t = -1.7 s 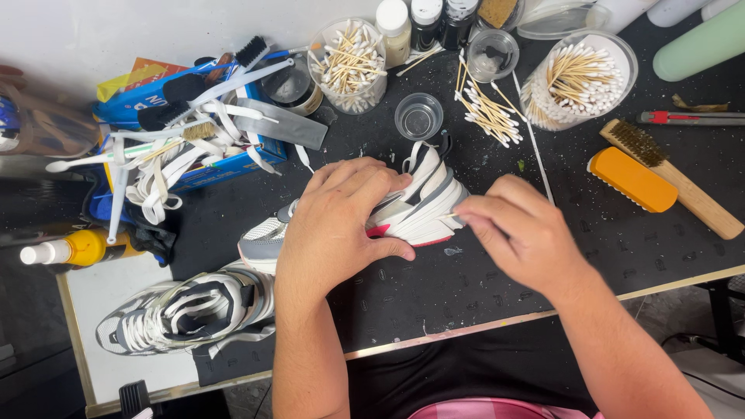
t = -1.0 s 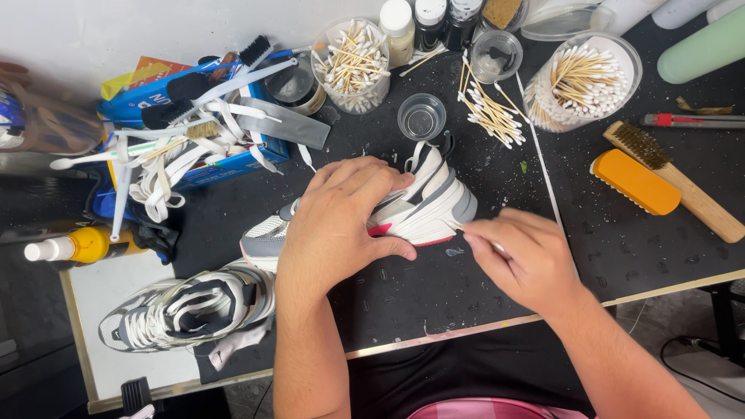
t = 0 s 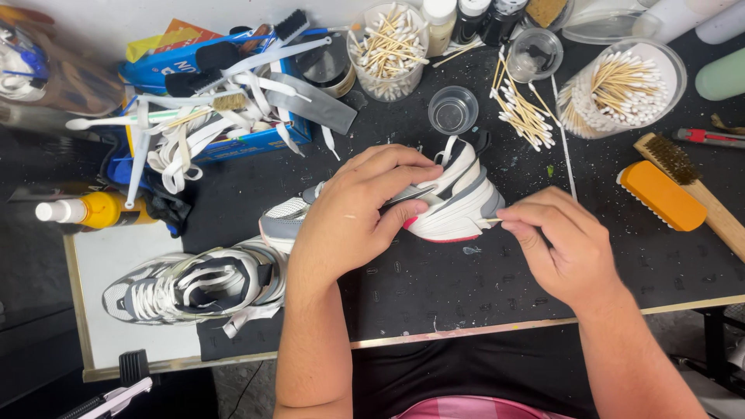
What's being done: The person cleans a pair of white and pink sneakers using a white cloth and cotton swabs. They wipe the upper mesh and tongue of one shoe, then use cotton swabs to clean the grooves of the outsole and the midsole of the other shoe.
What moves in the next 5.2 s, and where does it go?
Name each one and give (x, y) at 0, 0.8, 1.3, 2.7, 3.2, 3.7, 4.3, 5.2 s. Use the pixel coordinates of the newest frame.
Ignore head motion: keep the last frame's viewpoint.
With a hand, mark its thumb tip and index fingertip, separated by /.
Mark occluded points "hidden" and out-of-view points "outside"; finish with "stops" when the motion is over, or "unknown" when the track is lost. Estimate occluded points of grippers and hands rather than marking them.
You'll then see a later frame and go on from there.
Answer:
wooden cotton swab: (498, 220) (476, 207) hidden (505, 101) (500, 199) (494, 229) (490, 225) (484, 219)
right hand: (500, 222)/(505, 212) (477, 211)/(471, 201) (463, 223)/(463, 211) (496, 108)/(502, 109) (483, 210)/(484, 202) (464, 221)/(469, 213) (454, 223)/(467, 215) (456, 224)/(468, 215)

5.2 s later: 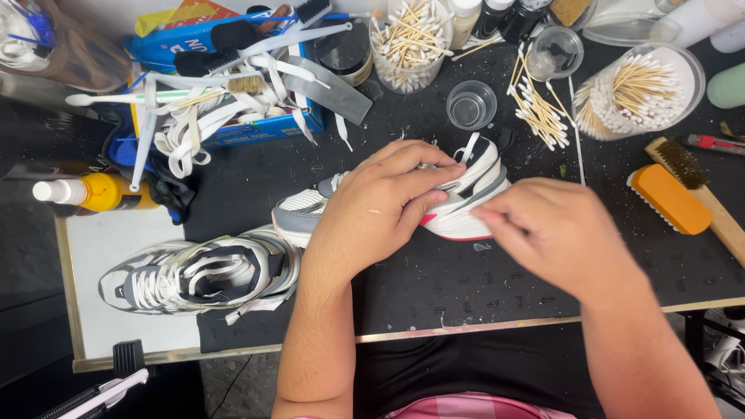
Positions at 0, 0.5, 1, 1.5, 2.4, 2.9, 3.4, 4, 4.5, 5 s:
wooden cotton swab: (505, 219) hidden hidden hidden (494, 218) (499, 211) (526, 197) (516, 209) (503, 215) (519, 207)
right hand: (475, 223)/(488, 215) (489, 233)/(484, 217) (486, 225)/(490, 211) (490, 225)/(495, 210) (482, 217)/(491, 189) (490, 212)/(518, 184) (510, 203)/(509, 192) (499, 208)/(499, 203) (491, 207)/(490, 206) (495, 204)/(499, 196)

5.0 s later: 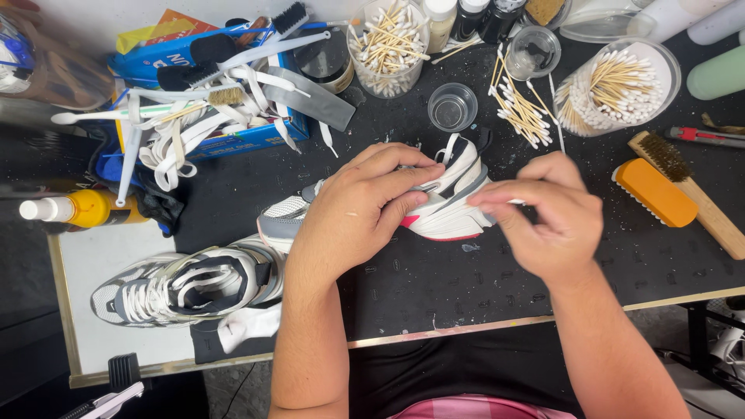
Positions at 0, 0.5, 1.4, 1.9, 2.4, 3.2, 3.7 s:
wooden cotton swab: (501, 203) (477, 217) (498, 201) (477, 219) (505, 200) (497, 211) (489, 218)
right hand: (477, 201)/(480, 193) (461, 212)/(468, 207) (472, 199)/(491, 200) (465, 210)/(484, 211) (477, 198)/(499, 201) (473, 208)/(493, 207) (463, 219)/(481, 213)

